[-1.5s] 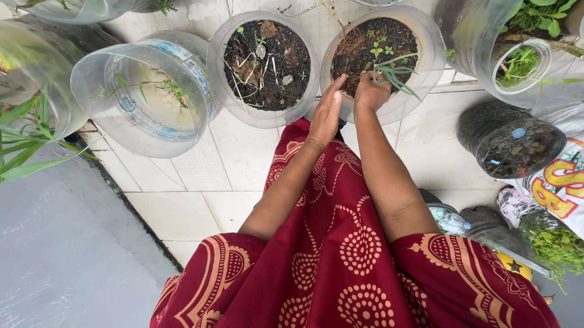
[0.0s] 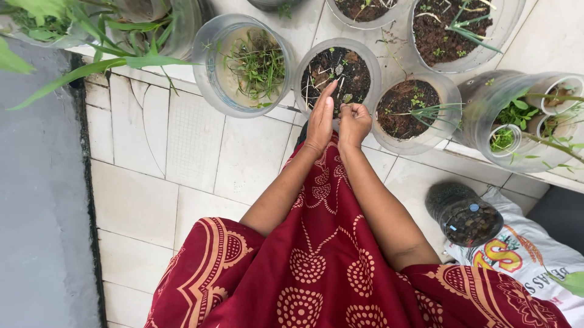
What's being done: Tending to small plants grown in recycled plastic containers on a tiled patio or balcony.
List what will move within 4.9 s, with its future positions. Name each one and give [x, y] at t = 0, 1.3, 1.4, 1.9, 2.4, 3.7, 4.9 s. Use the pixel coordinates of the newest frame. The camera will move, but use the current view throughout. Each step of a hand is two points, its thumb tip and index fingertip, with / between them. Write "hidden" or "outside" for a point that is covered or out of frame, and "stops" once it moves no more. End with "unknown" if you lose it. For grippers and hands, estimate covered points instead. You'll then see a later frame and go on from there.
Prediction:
left hand: [328, 97]/[334, 81] [299, 81]/[310, 69] [324, 85]/[334, 76] [383, 98]/[387, 92] [386, 94]/[393, 96] [390, 93]/[400, 102] [384, 94]/[388, 88]
right hand: [344, 103]/[344, 106] [318, 92]/[322, 89] [336, 100]/[340, 97] [390, 123]/[393, 121] [404, 111]/[414, 108] [397, 110]/[408, 103] [396, 95]/[406, 91]

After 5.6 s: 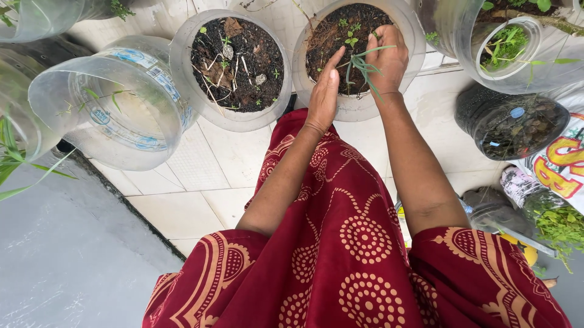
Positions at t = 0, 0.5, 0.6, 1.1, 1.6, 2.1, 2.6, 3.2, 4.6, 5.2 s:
bunch of weeds with a long thin stalk: [352, 36] [360, 30] [361, 30] [370, 32] [365, 37] [372, 31] [362, 19] [367, 21] [368, 22] [356, 40]
right hand: [373, 35]/[378, 37] [362, 31]/[366, 19] [361, 30]/[368, 20] [374, 30]/[377, 30] [357, 44]/[369, 34] [369, 31]/[376, 31] [361, 26]/[367, 15] [369, 25]/[370, 18] [357, 26]/[360, 26] [352, 32]/[352, 37]

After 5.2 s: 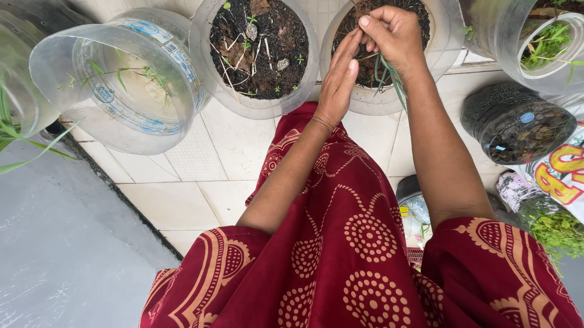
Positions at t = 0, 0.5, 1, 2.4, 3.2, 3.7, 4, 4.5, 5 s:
bunch of weeds with a long thin stalk: [365, 27] [382, 34] [387, 82] [164, 119] [145, 93] [138, 92] [129, 93] [153, 80] [153, 80]
left hand: [352, 59]/[358, 31] [344, 66]/[366, 66] [363, 63]/[351, 42] [123, 190]/[116, 188] [92, 150]/[73, 139] [109, 136]/[99, 124] [101, 140]/[93, 127] [114, 133]/[90, 117] [260, 121]/[255, 96]
right hand: [362, 19]/[361, 24] [384, 36]/[384, 40] [426, 134]/[426, 135] [206, 117]/[207, 119] [153, 109]/[145, 75] [132, 119]/[118, 105] [135, 125]/[127, 116] [127, 119]/[128, 107] [307, 84]/[309, 75]

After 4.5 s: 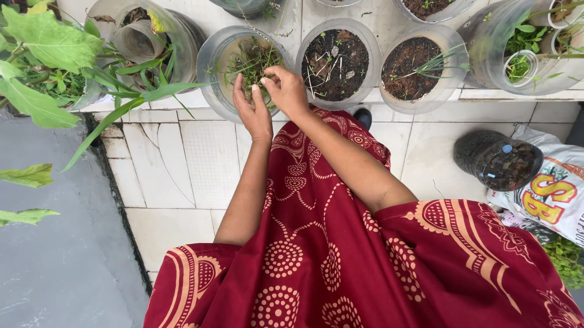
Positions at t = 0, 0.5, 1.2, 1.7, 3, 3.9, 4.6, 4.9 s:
handful of small green weed sprouts: hidden hidden [406, 72] [404, 79] hidden [355, 95] [355, 92] [355, 90]
left hand: [254, 86]/[239, 74] [362, 90]/[358, 75] [378, 90]/[374, 78] [398, 93]/[394, 77] [349, 93]/[349, 83] [343, 96]/[346, 87] stops
right hand: [263, 80]/[266, 72] [380, 84]/[381, 79] [403, 79]/[412, 70] [402, 78]/[409, 76] [377, 77]/[377, 77] [361, 94]/[362, 95] [357, 93]/[357, 95] [356, 92]/[357, 92]

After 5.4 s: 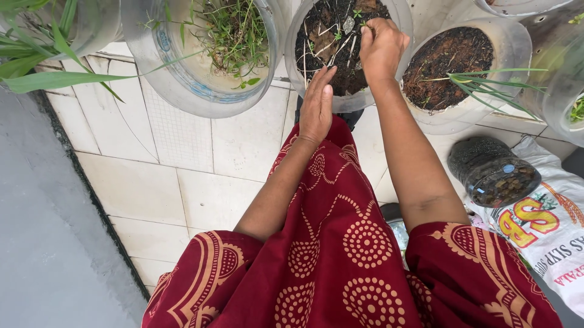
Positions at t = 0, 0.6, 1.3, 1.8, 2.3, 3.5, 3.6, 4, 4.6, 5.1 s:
handful of small green weed sprouts: [365, 26] [360, 10] [342, 35] [342, 35] [365, 14] [348, 35] [350, 35] [330, 52] [340, 53] [349, 53]
left hand: [328, 85]/[334, 68] [328, 81]/[335, 63] [328, 81]/[335, 62] [326, 81]/[332, 60] [325, 80]/[331, 60] [324, 83]/[330, 63] [323, 83]/[330, 63] [318, 86]/[324, 67] [309, 91]/[315, 70] [297, 101]/[303, 77]
right hand: [365, 28]/[367, 26] [357, 7]/[361, 5] [342, 35]/[344, 26] [345, 36]/[347, 29] [366, 16]/[369, 13] [350, 35]/[352, 30] [350, 36]/[354, 33] [331, 48]/[335, 45] [329, 54]/[328, 52] [329, 67]/[333, 65]

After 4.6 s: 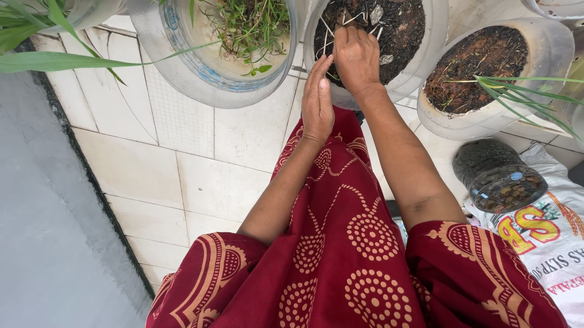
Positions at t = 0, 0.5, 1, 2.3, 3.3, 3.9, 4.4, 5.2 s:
handful of small green weed sprouts: [351, 43] [362, 43] [293, 3] outside outside outside stops
left hand: [322, 78]/[329, 57] [309, 88]/[317, 62] [189, 95]/[180, 64] [85, 156]/[72, 142] outside outside outside outside
right hand: [343, 42]/[342, 39] [344, 54]/[349, 52] [206, 57]/[210, 48] [119, 136]/[78, 114] outside outside outside outside

